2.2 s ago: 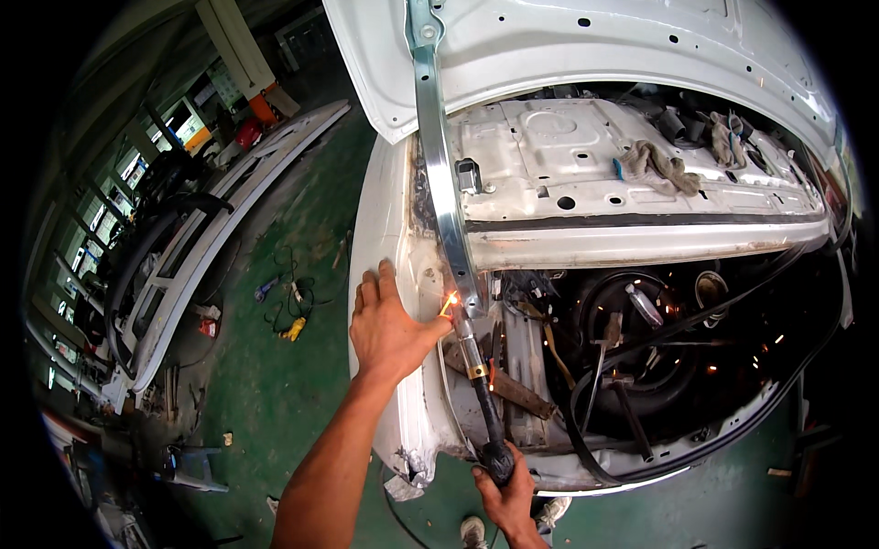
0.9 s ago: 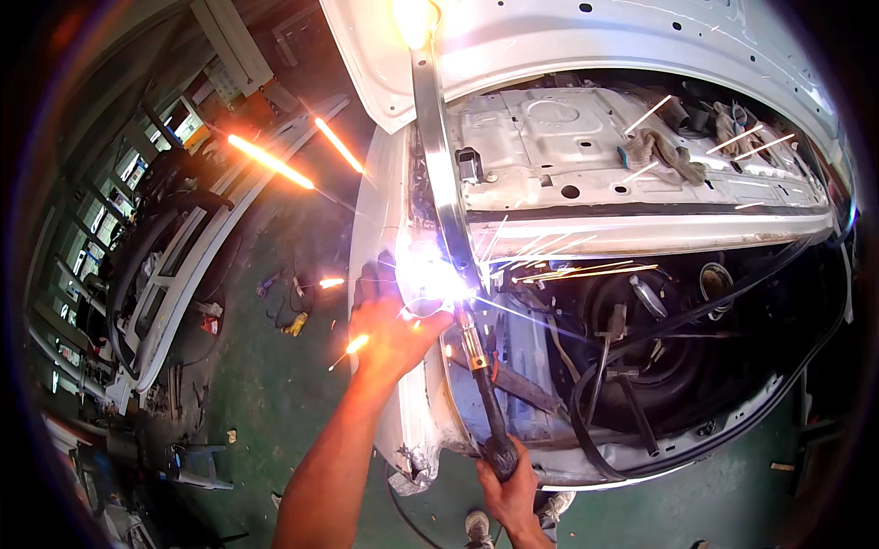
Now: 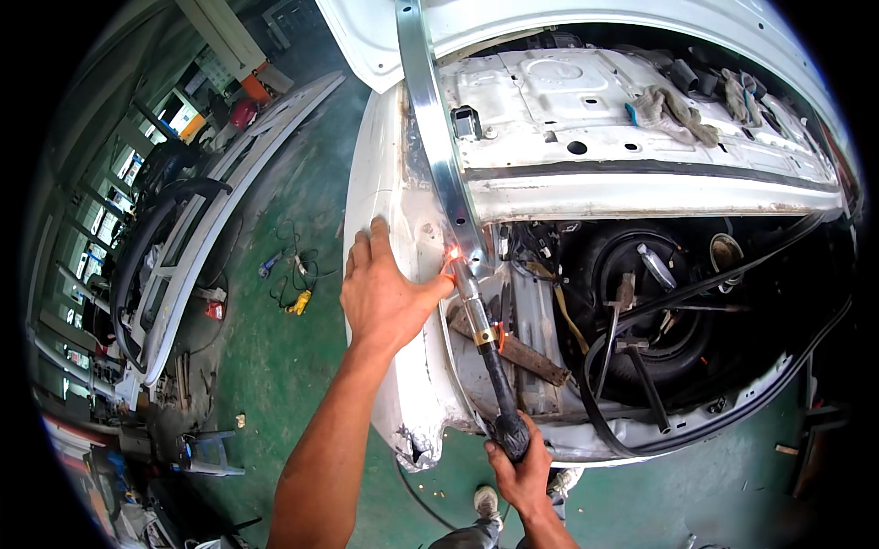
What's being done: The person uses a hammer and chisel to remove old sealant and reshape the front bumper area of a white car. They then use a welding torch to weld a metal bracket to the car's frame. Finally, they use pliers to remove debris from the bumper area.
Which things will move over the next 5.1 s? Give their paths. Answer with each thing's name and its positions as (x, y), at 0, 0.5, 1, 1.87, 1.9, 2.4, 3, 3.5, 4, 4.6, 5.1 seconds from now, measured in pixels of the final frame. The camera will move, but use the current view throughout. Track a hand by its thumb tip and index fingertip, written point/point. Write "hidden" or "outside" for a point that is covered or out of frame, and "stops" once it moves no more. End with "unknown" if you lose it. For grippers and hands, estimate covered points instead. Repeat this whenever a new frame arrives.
welding torch with red handle: (492, 362) (493, 364) (491, 360) (502, 389) (502, 391) (512, 397) (523, 404) (526, 412) (532, 406) (511, 376) (497, 349)
left hand: (440, 280)/(371, 222) (436, 282)/(373, 222) (435, 281)/(376, 219) (436, 279)/(371, 222) (434, 278)/(372, 224) (430, 286)/(371, 234) (417, 296)/(362, 231) (418, 305)/(357, 236) (417, 302)/(366, 233) (534, 461)/(541, 432) (541, 447)/(501, 427)
right hand: (488, 447)/(518, 415) (485, 444)/(514, 413) (484, 444)/(513, 414) (497, 470)/(528, 438) (499, 472)/(529, 440) (528, 477)/(549, 443) (537, 458)/(549, 428) (541, 461)/(551, 432) (550, 471)/(562, 437) (511, 489)/(543, 458) (477, 476)/(508, 454)

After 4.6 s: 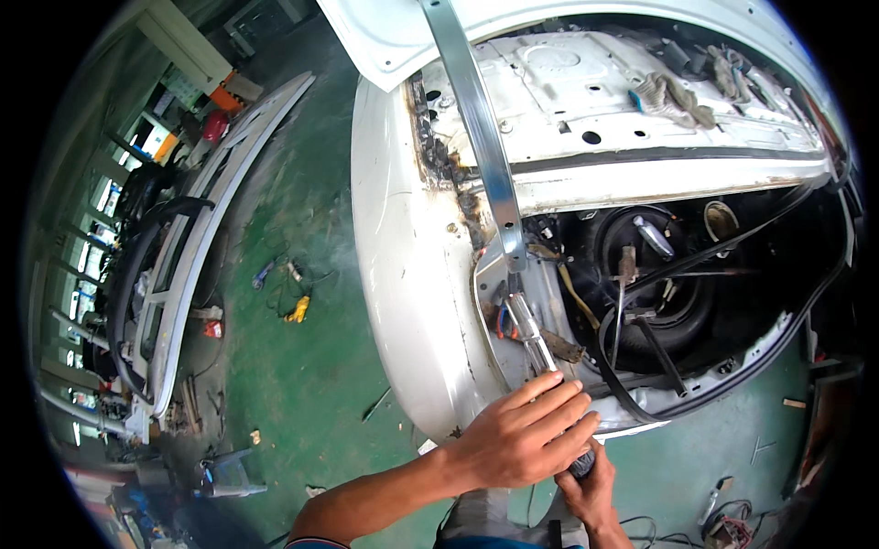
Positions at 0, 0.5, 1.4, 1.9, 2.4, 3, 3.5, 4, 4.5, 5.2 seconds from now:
welding torch with red handle: (544, 362) (527, 338) (525, 327) (523, 328) (523, 328) (525, 328) (521, 327) (518, 338) (499, 339) (518, 324)
left hand: (583, 441)/(587, 414) (586, 427)/(546, 413) (586, 406)/(551, 401) (585, 404)/(549, 402) (585, 403)/(554, 401) (586, 406)/(551, 403) (584, 402)/(549, 402) (585, 416)/(548, 411) (579, 410)/(549, 409) (590, 379)/(562, 374)
right hand: (552, 469)/(578, 435) (521, 462)/(546, 436) (520, 451)/(543, 432) (517, 451)/(542, 431) (518, 450)/(543, 429) (517, 453)/(541, 434) (517, 450)/(541, 428) (515, 463)/(541, 436) (514, 468)/(551, 432) (568, 443)/(540, 427)

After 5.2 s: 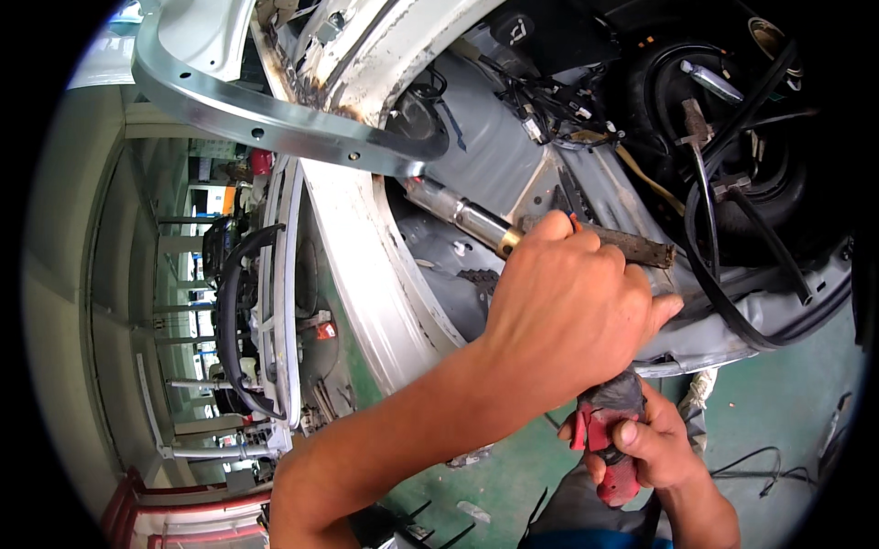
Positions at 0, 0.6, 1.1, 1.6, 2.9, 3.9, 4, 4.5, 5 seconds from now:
welding torch with red handle: (510, 244) (502, 231) (498, 228) (497, 222) (495, 223) (488, 220) stops
left hand: (653, 310)/(602, 308) (621, 289)/(578, 297) (615, 293)/(575, 292) (609, 279)/(578, 280) (596, 272)/(573, 275) (597, 270)/(565, 274) (598, 271)/(564, 274) (602, 272)/(566, 271) (605, 278)/(567, 272)
right hand: (620, 427)/(587, 395) (635, 401)/(561, 407) (638, 402)/(555, 402) (629, 388)/(553, 395) (628, 374)/(554, 382) (617, 376)/(553, 376) (616, 376)/(552, 374) (614, 382)/(547, 375) (616, 390)/(545, 400)

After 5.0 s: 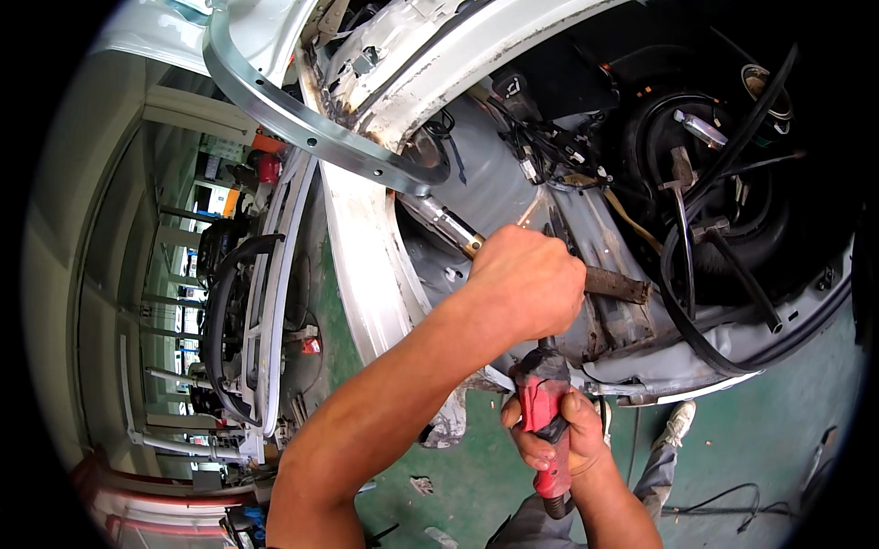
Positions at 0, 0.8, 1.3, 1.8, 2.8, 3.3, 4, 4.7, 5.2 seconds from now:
welding torch with red handle: (474, 246) (468, 243) (469, 244) (473, 245) (515, 228) (495, 228) (498, 229) (494, 234) (489, 237)
left hand: (571, 297)/(538, 292) (563, 297)/(532, 292) (550, 293)/(537, 293) (581, 301)/(541, 297) (614, 267)/(584, 269) (565, 277)/(558, 273) (566, 270)/(562, 261) (561, 275)/(559, 267) (555, 280)/(550, 273)
right hand: (576, 395)/(512, 402) (578, 390)/(506, 405) (576, 397)/(509, 402) (577, 401)/(511, 400) (635, 326)/(587, 353) (611, 326)/(550, 338) (616, 328)/(551, 339) (610, 338)/(544, 348) (604, 340)/(535, 352)

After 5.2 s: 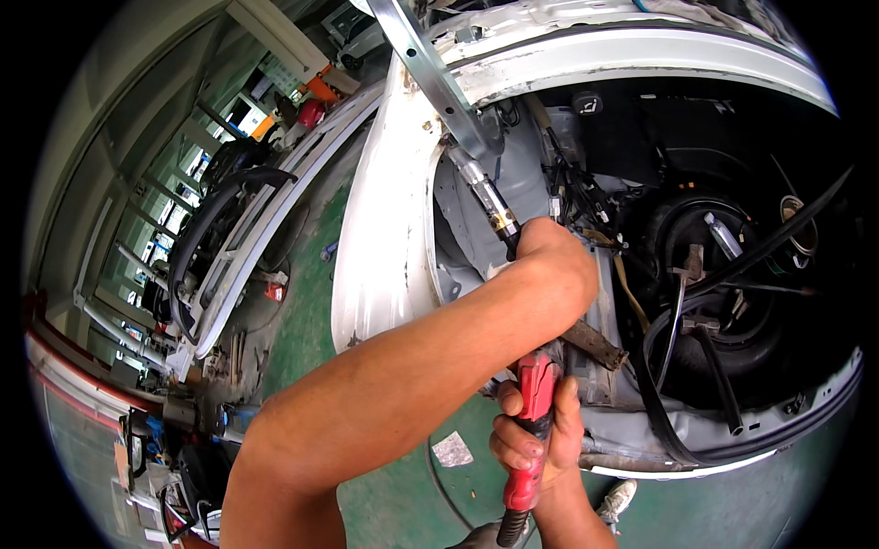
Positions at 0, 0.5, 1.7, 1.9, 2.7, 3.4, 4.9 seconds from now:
welding torch with red handle: (510, 232) (510, 232) (491, 216) stops
left hand: (553, 301)/(549, 294) (552, 301)/(551, 295) (558, 322)/(515, 311) stops
right hand: (581, 373)/(511, 358) (579, 378)/(509, 361) (548, 414)/(473, 380) (544, 415)/(468, 380) (544, 412)/(466, 381) stops

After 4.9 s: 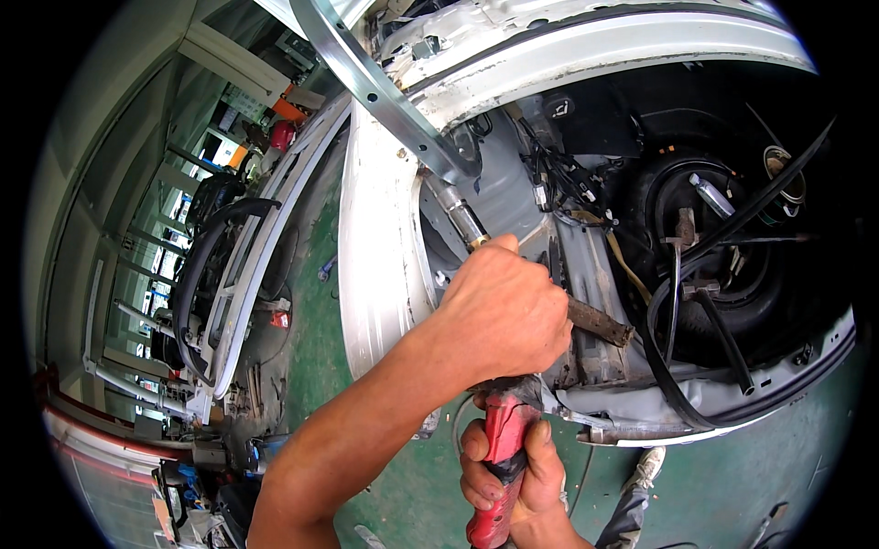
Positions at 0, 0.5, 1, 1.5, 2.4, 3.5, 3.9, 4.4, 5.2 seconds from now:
right hand: (555, 417)/(477, 398) (556, 421)/(481, 399) (552, 422)/(475, 398) (551, 426)/(471, 401) (548, 422)/(470, 398) (538, 431)/(461, 401) stops

